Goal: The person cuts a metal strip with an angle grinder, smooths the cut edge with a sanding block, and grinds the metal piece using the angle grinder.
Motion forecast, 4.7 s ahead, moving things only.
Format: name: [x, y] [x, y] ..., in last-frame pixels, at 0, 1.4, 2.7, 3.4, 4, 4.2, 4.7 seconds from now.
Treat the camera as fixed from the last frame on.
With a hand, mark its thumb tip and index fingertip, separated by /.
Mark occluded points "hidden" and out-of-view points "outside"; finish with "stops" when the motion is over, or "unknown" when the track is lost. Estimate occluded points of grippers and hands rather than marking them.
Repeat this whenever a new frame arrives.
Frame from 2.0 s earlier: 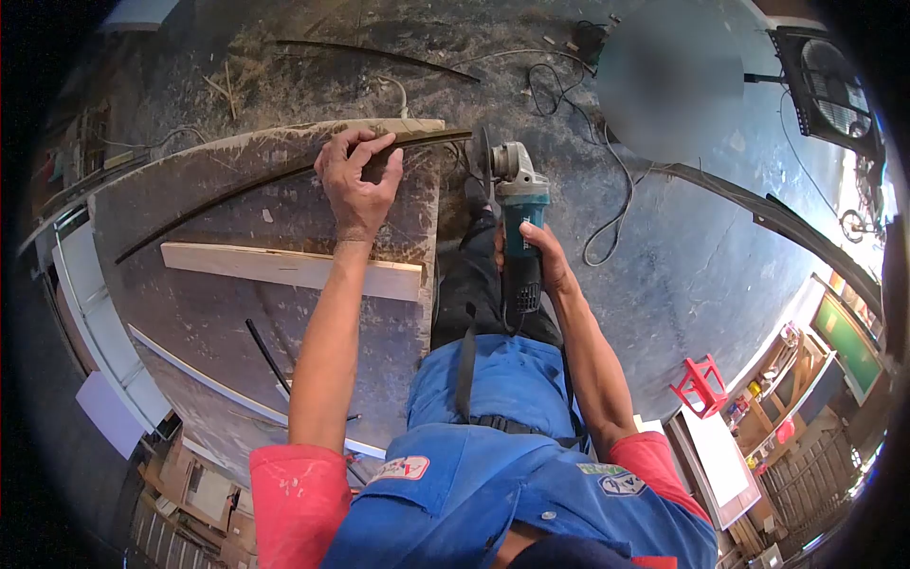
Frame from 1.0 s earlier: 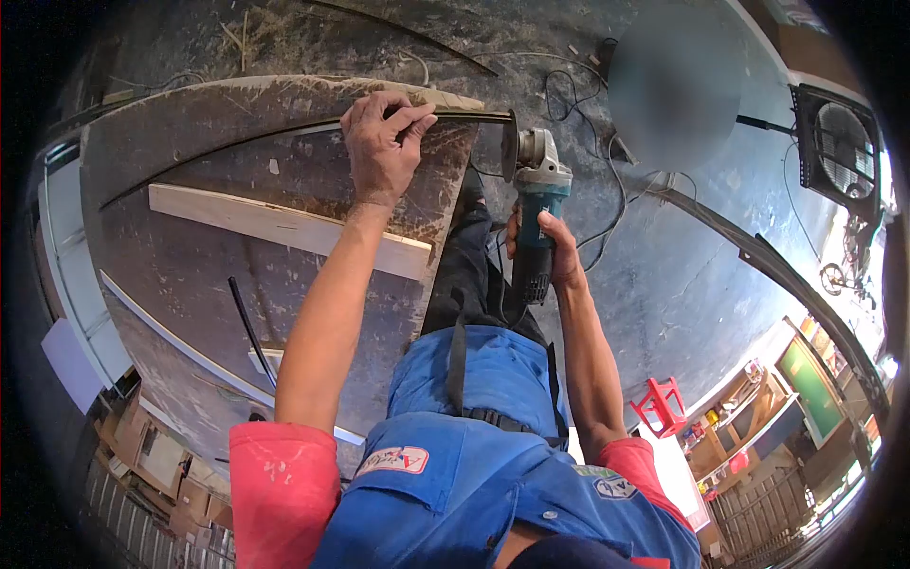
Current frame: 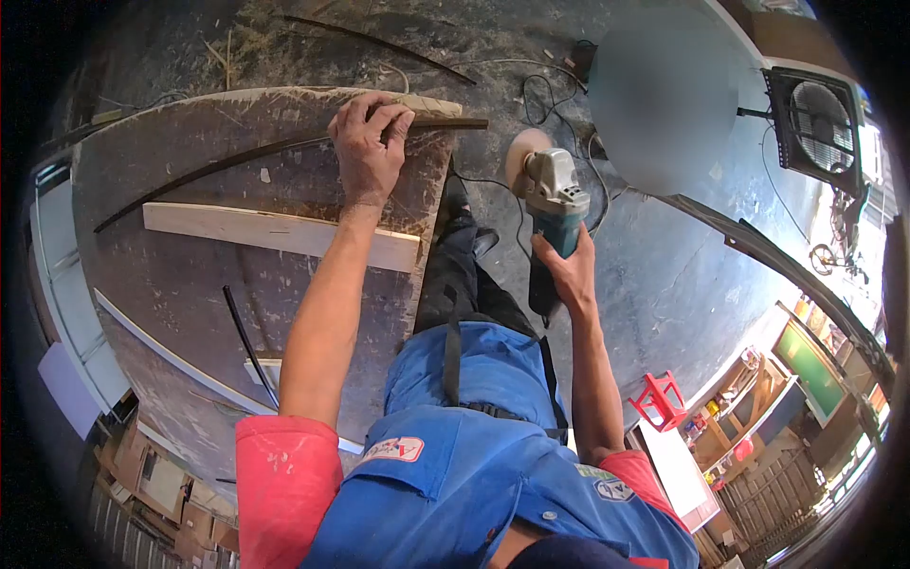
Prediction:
teal angle grinder: [553, 211] [555, 191] [660, 354] [645, 411] [637, 416] [637, 413] [633, 406]
dark bronze metal strip: [289, 144] [288, 144] [296, 125] [271, 245] [258, 245] stops
left hand: [414, 110]/[403, 107] [417, 119]/[407, 111] [662, 238]/[632, 196] [612, 427]/[595, 399] [586, 421]/[572, 395] [586, 426]/[571, 398] [582, 420]/[566, 392]
right hand: [535, 233]/[548, 214] [533, 208]/[555, 195] [634, 372]/[659, 347] [615, 439]/[644, 405] [608, 447]/[637, 408] [605, 444]/[638, 405] [603, 440]/[635, 396]

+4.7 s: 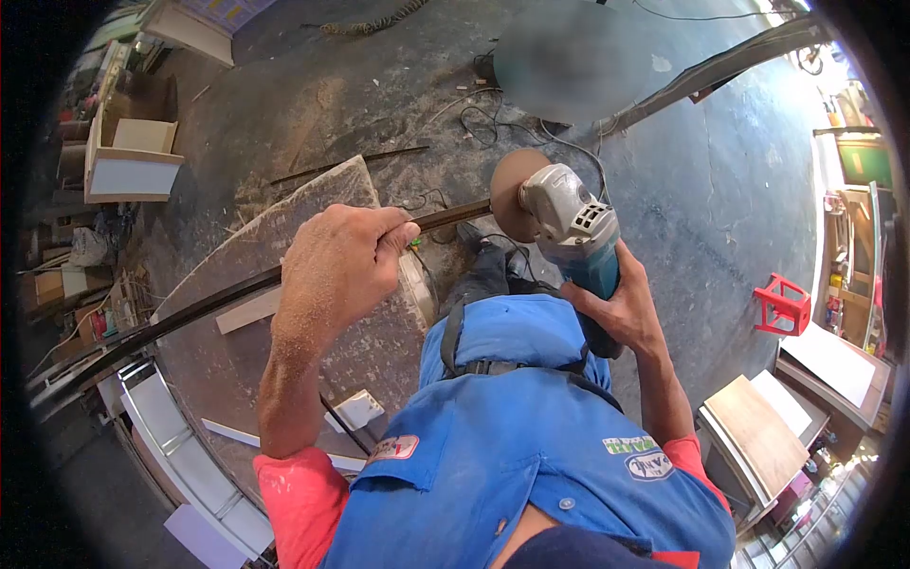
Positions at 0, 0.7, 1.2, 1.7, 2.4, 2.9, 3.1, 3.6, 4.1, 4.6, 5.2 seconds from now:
teal angle grinder: [574, 235] [572, 235] [598, 235] [523, 116] [310, 144] [305, 258] [293, 289] [303, 341] [303, 353] [317, 349] [317, 349]
dark bronze metal strip: [270, 279] [267, 279] [264, 264] [247, 304] [247, 304] [247, 304] [247, 304] [247, 304] [247, 304] [247, 304] [272, 276]
white sanding block with brown sandpaper: [354, 411] [354, 411] [354, 411] [354, 411] [354, 411] [354, 411] [354, 411] [354, 411] [349, 413] [430, 299] [603, 196]
long thin dark metal strip: [353, 435] [353, 435] [353, 435] [353, 435] [353, 435] [353, 435] [353, 435] [392, 508] [386, 503] stops
left hand: [408, 226]/[398, 221] [396, 222]/[390, 220] [353, 224]/[353, 216] [493, 263]/[473, 189] [426, 212]/[412, 171] [393, 284]/[345, 297] [364, 416]/[345, 428] [359, 479]/[350, 480] [354, 391]/[333, 430] [413, 317]/[365, 291] [394, 203]/[394, 192]
right hand: [566, 285]/[579, 230] [569, 283]/[571, 233] [592, 259]/[588, 245] [512, 112]/[507, 122] [309, 121]/[301, 167] [317, 284]/[305, 261] [314, 321]/[305, 299] [323, 359]/[314, 338] [325, 360]/[312, 334] [428, 297]/[412, 287] [617, 182]/[573, 180]

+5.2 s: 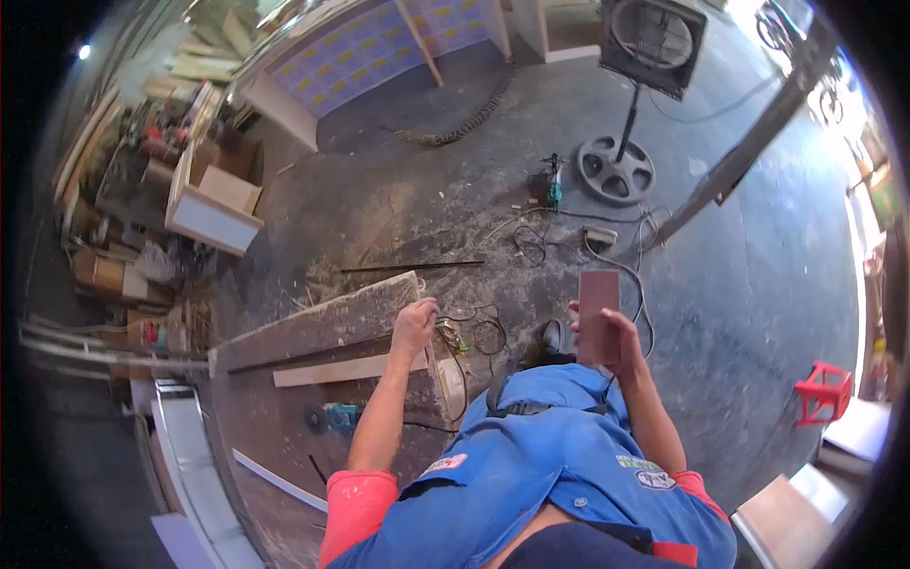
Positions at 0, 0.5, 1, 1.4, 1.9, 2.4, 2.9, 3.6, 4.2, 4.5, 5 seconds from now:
dark bronze metal strip: [330, 351] [331, 350] [447, 364] [528, 409] [601, 406] [506, 420] [503, 413] [505, 425] [610, 420] [637, 409] [638, 420]
white sanding block with brown sandpaper: [599, 317] [639, 404] [640, 402] [660, 446] [661, 447] [672, 426] [653, 447] [645, 458] [683, 463] [619, 474] [628, 484]
left hand: [435, 314]/[436, 305] [434, 329]/[435, 315] [604, 345]/[623, 324] [646, 423]/[659, 412] [641, 434]/[651, 425] [626, 445]/[636, 439] [639, 440]/[628, 441] [648, 445]/[647, 440] [633, 460]/[625, 460] [652, 448]/[645, 447] [644, 467]/[646, 458]
right hand: [605, 305]/[574, 304] [665, 395]/[647, 374] [652, 410]/[665, 379] [642, 453]/[698, 457] [641, 453]/[691, 459] [673, 438]/[707, 432] [631, 464]/[682, 466] [626, 462]/[678, 472] [702, 483]/[722, 460] [626, 509]/[666, 478] [628, 521]/[670, 493]

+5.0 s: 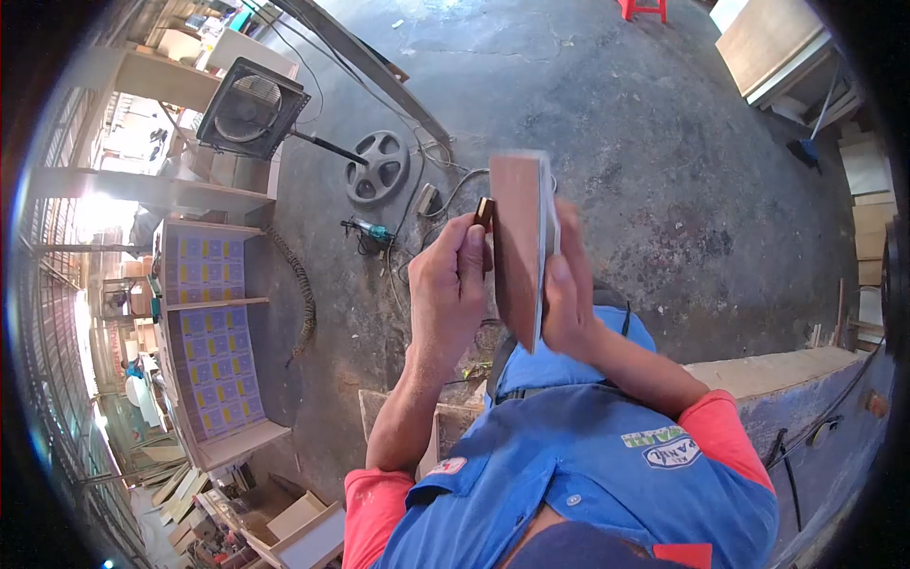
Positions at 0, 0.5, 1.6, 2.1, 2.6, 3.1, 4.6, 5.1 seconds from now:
dark bronze metal strip: [482, 218] [372, 398] [430, 296] [463, 295] [461, 278] [387, 370] [378, 375] [379, 367]
white sanding block with brown sandpaper: [522, 245] [523, 235] [504, 268] [532, 207] [516, 239] [523, 276] [522, 298] [511, 289]
left hand: [479, 225]/[484, 219] [460, 242]/[483, 264] [433, 246]/[450, 255] [460, 260]/[476, 284] [449, 249]/[471, 278] [469, 267]/[468, 273] [471, 306]/[468, 304] [470, 288]/[462, 297]
right hand: [554, 254]/[538, 183] [534, 236]/[503, 204] [552, 251]/[500, 206] [573, 177]/[513, 156] [514, 236]/[498, 197] [525, 273]/[498, 228] [527, 296]/[499, 246] [520, 292]/[500, 240]

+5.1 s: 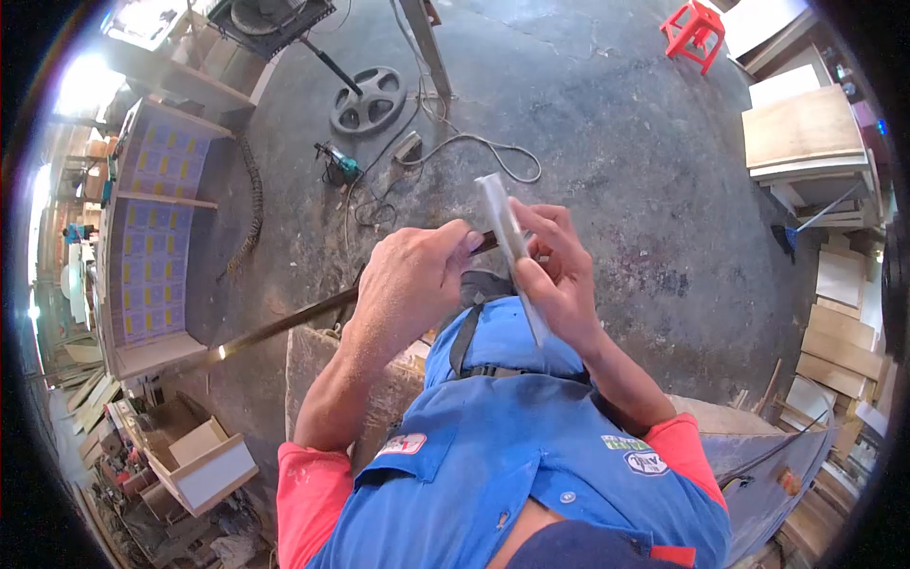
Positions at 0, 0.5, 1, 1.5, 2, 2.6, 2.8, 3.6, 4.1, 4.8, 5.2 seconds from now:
dark bronze metal strip: [341, 300] [346, 326] [348, 326] [322, 289] [290, 285] [280, 273] [278, 281] [272, 120] [157, 226] [179, 96] [159, 86]
white sanding block with brown sandpaper: [512, 253] [524, 218] [541, 246] [522, 227] [536, 245] [535, 247] [577, 236] [503, 246] [477, 204] [134, 13] [196, 6]
left hand: [469, 239]/[455, 246] [471, 233]/[466, 232] [470, 239]/[470, 228] [470, 264]/[464, 244] [449, 280]/[442, 256] [448, 281]/[448, 253] [442, 257]/[440, 224] [281, 130]/[265, 103] [100, 154]/[111, 129] [127, 88]/[123, 87] [88, 115]/[81, 136]
right hand: [521, 260]/[516, 200] [521, 252]/[527, 180] [539, 245]/[523, 199] [543, 266]/[525, 196] [560, 281]/[530, 243] [558, 287]/[538, 251] [567, 292]/[571, 220] [507, 251]/[500, 211] [476, 207]/[472, 173] [161, 58]/[140, 6] outside/[172, 21]

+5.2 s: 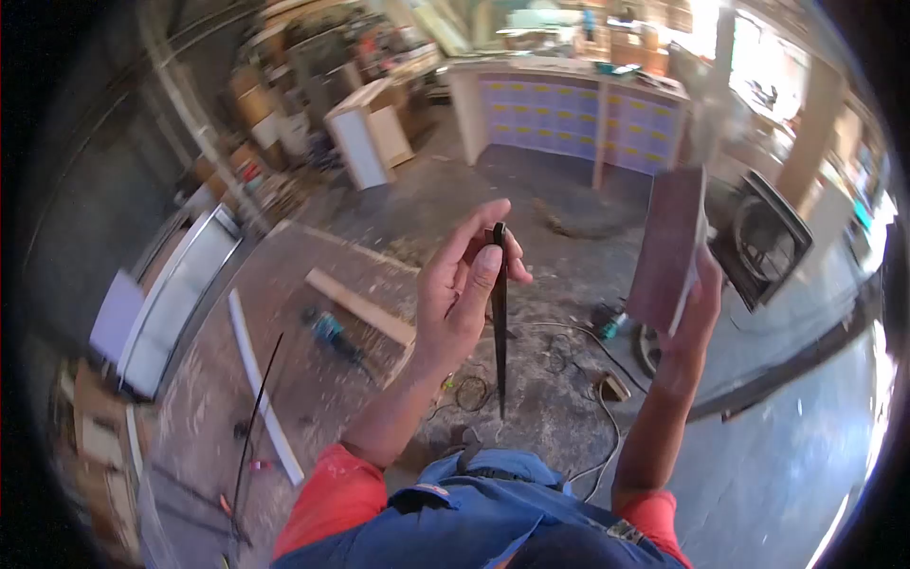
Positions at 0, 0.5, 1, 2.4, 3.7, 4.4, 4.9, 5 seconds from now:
dark bronze metal strip: [499, 316] [318, 409] [251, 521] [252, 329] [177, 400] [209, 393] [133, 326] [124, 314]
white sanding block with brown sandpaper: [668, 250] [491, 348] [310, 455] [273, 478] stops
dark metal strip: [193, 492] [193, 492] [193, 492] hidden [247, 361] [267, 369] [187, 283] [176, 268]
left hand: [494, 244]/[504, 210] [264, 340]/[248, 314] [174, 529]/[170, 518] [195, 480]/[199, 479] [227, 436]/[232, 426] [272, 438]/[273, 431] [165, 409]/[163, 393] [107, 390]/[103, 371]
right hand: [704, 238]/[674, 210] [498, 329]/[461, 328] [305, 470]/[286, 450] [282, 397]/[288, 398] [115, 361]/[114, 361] [153, 385]/[151, 369] [160, 384]/[166, 383] [158, 385]/[166, 387]

